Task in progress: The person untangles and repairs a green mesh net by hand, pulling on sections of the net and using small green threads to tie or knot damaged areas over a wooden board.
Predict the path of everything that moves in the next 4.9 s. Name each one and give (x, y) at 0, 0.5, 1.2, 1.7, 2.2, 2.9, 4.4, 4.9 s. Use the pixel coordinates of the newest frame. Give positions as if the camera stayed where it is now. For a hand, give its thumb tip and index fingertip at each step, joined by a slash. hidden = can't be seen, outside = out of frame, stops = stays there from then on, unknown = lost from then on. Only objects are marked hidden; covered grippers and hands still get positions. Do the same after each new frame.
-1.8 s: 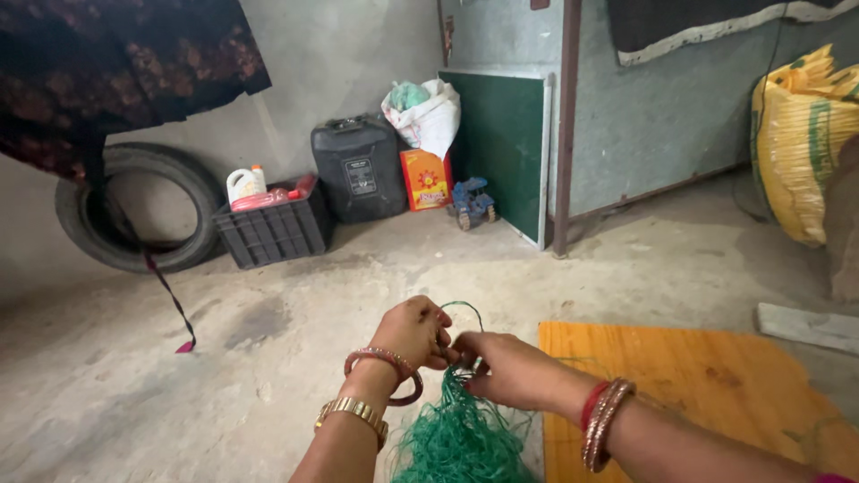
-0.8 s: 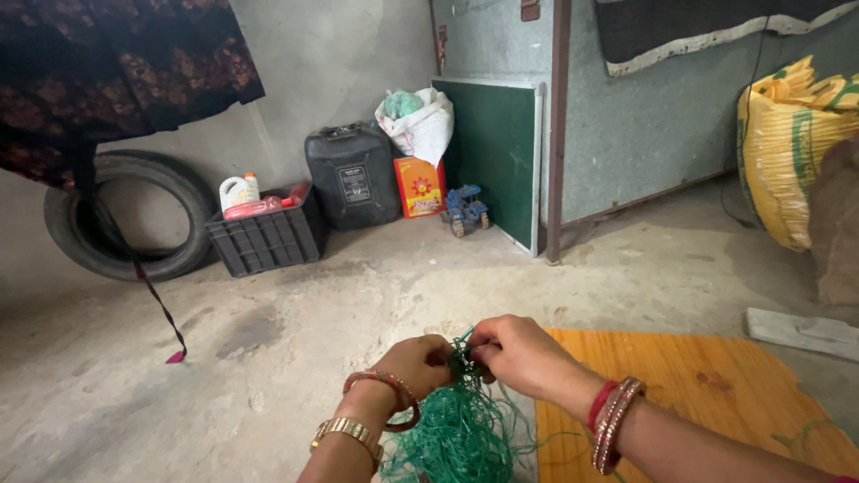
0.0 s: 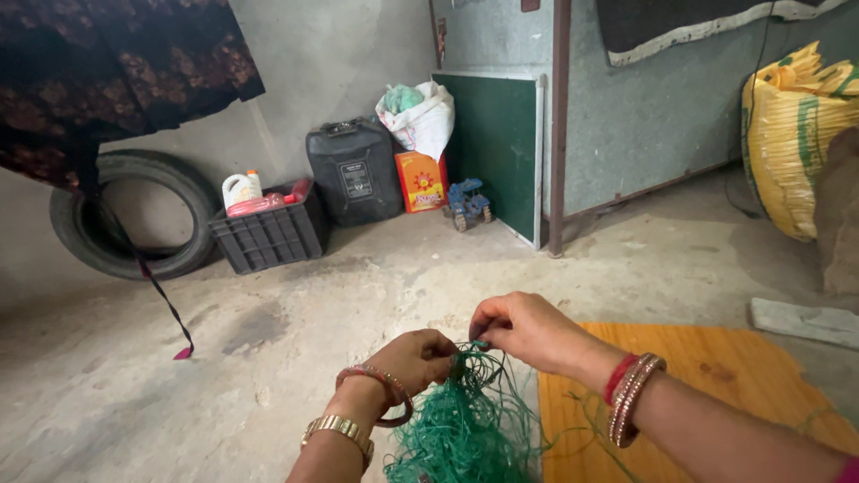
left hand: (455, 369)/(456, 361) (454, 355)/(446, 352) (463, 373)/(449, 353) (441, 342)/(442, 339) (446, 354)/(456, 345) (455, 341)/(449, 337) (465, 365)/(462, 350) (432, 299)/(433, 300)
right hand: (486, 338)/(477, 337) (464, 359)/(466, 334) (484, 343)/(480, 339) (491, 335)/(485, 329) (481, 333)/(473, 332) (489, 334)/(480, 331) (490, 327)/(482, 326) (496, 345)/(486, 341)

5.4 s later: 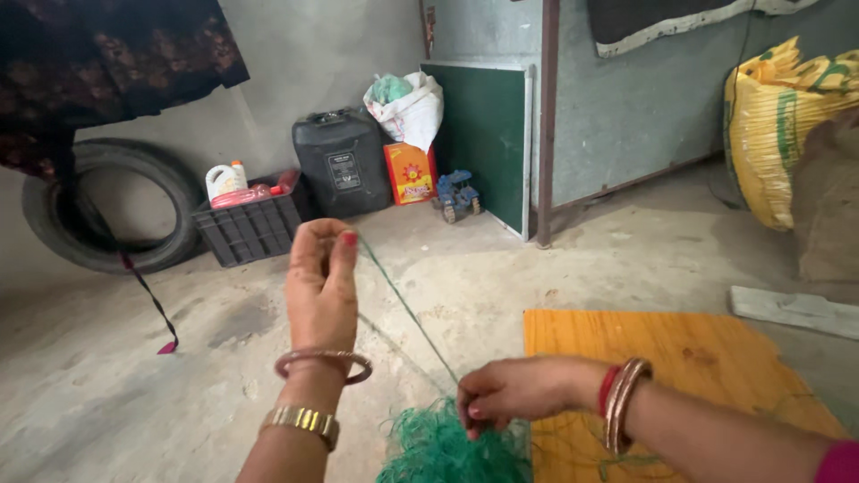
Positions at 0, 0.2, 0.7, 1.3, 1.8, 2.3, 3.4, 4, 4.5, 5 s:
tangled green net twine: (450, 448) (455, 450) (460, 454) (454, 431) (462, 434) (487, 432) (453, 438) (466, 420) (453, 429) (458, 450)
left hand: (360, 239)/(358, 243) (361, 276)/(343, 255) (456, 393)/(480, 391) (441, 303)/(457, 318) (450, 304)/(465, 320) (364, 249)/(380, 258) (440, 299)/(445, 313) (455, 338)/(461, 331) (444, 360)/(438, 356) (419, 405)/(423, 421)
right hand: (463, 401)/(467, 420) (453, 360)/(453, 381) (557, 175)/(540, 176) (489, 357)/(480, 351) (468, 363)/(473, 363) (528, 353)/(521, 341) (456, 291)/(448, 312) (482, 259)/(468, 276) (481, 216)/(466, 233) (704, 109)/(691, 107)

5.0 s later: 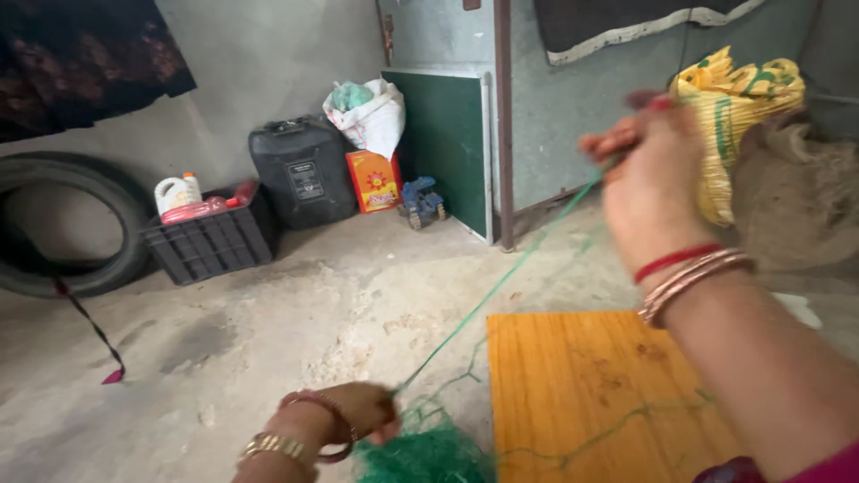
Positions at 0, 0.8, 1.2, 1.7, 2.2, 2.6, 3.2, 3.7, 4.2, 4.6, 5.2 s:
tangled green net twine: (424, 456) (424, 457) (433, 453) (424, 462) (435, 454) (422, 435) (450, 437) (459, 437) stops
left hand: (387, 413)/(391, 429) (451, 314)/(462, 322) (453, 371)/(452, 394) (454, 341)/(456, 362) (426, 401)/(417, 429) (440, 350)/(444, 372) (459, 369)/(470, 379) (466, 380)/(465, 376) (478, 375)/(485, 383) (484, 367)/(492, 372) (470, 374)/(468, 380)
right hand: (643, 111)/(631, 109) (448, 325)/(419, 306) (665, 120)/(651, 123) (519, 343)/(508, 323) (607, 180)/(597, 185) (616, 268)/(620, 236) (466, 298)/(465, 321) (548, 185)/(533, 211) (509, 235)/(506, 266) (534, 232)/(537, 262) (542, 227)/(546, 256)

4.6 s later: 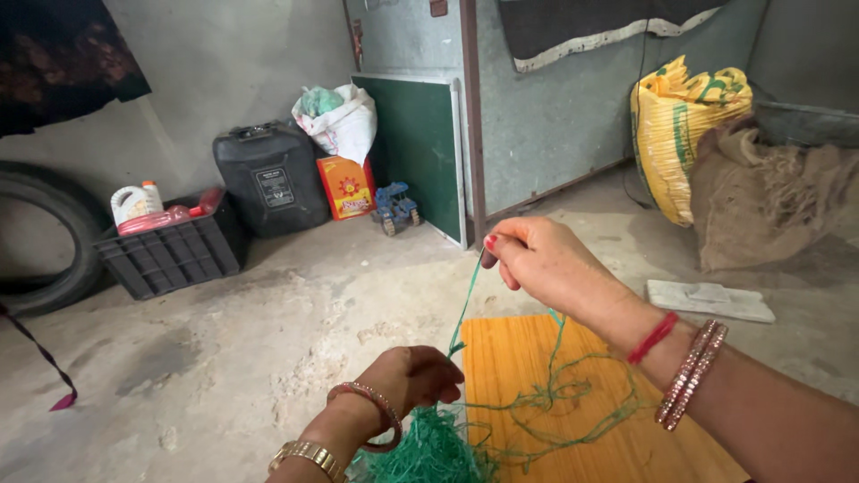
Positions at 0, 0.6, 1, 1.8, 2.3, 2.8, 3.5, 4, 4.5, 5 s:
left hand: (449, 375)/(458, 379) (436, 383)/(435, 388) (425, 397)/(426, 397) (408, 365)/(416, 372) (423, 390)/(416, 383) (423, 379)/(427, 370) (410, 357)/(410, 356) (414, 355)/(408, 355) (401, 358)/(393, 354) (398, 360)/(393, 356)
right hand: (492, 239)/(497, 268) (501, 234)/(506, 262) (525, 218)/(524, 237) (437, 369)/(432, 352) (444, 340)/(447, 352) (447, 357)/(439, 364) (447, 358)/(444, 354) (435, 382)/(433, 369) (433, 363)/(434, 358) (433, 349)/(436, 344)

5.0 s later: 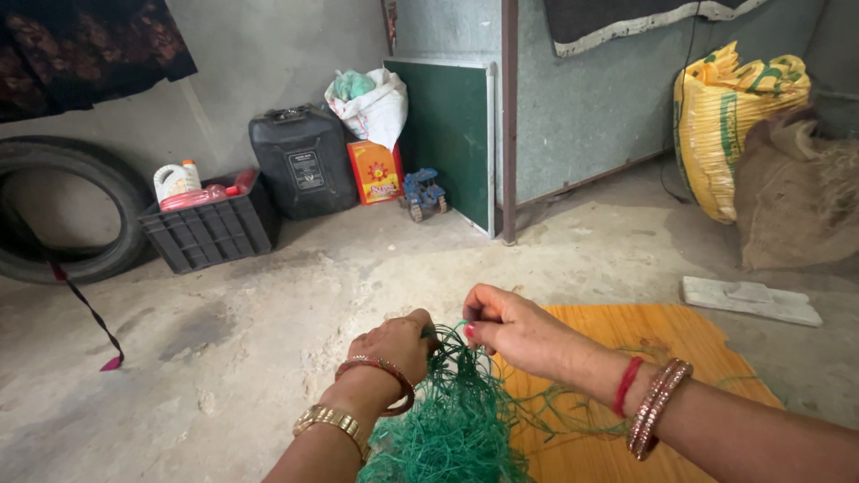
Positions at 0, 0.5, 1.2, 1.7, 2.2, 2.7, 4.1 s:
tangled green net twine: (450, 427) (454, 424) (447, 423) (452, 425) (432, 433) (428, 434) (452, 429)
left hand: (430, 341)/(424, 337) (428, 340)/(426, 336) (432, 329)/(434, 330) (432, 330)/(445, 337) (417, 337)/(418, 348) (404, 345)/(406, 355) (463, 336)/(459, 342)
right hand: (466, 332)/(468, 326) (475, 328)/(481, 331) (502, 350)/(499, 360) (499, 351)/(479, 345) (503, 293)/(503, 297) (545, 257)/(548, 256) (536, 340)/(530, 326)

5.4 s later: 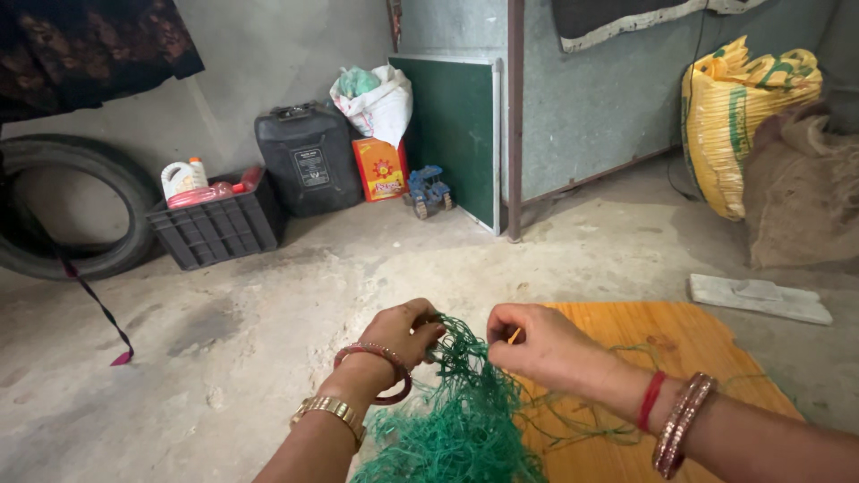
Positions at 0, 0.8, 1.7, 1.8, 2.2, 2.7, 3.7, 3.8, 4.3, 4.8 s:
tangled green net twine: (456, 424) (456, 416) (423, 424) (424, 427) (429, 432) (428, 437) (436, 437) (435, 434) (449, 429) (452, 432)
left hand: (443, 327)/(438, 328) (442, 322)/(443, 330) (426, 339)/(425, 341) (422, 342)/(422, 344) (410, 349)/(411, 353) (415, 346)/(415, 350) (426, 355)/(436, 342) (432, 352)/(448, 337) (441, 316)/(450, 323) (492, 288)/(510, 267)
right hand: (494, 354)/(496, 350) (497, 355)/(494, 348) (474, 459)/(469, 448) (480, 456)/(467, 440) outside (497, 460)/(474, 452) (479, 381)/(471, 399) (481, 348)/(470, 366) (504, 329)/(494, 356) (468, 338)/(468, 349)

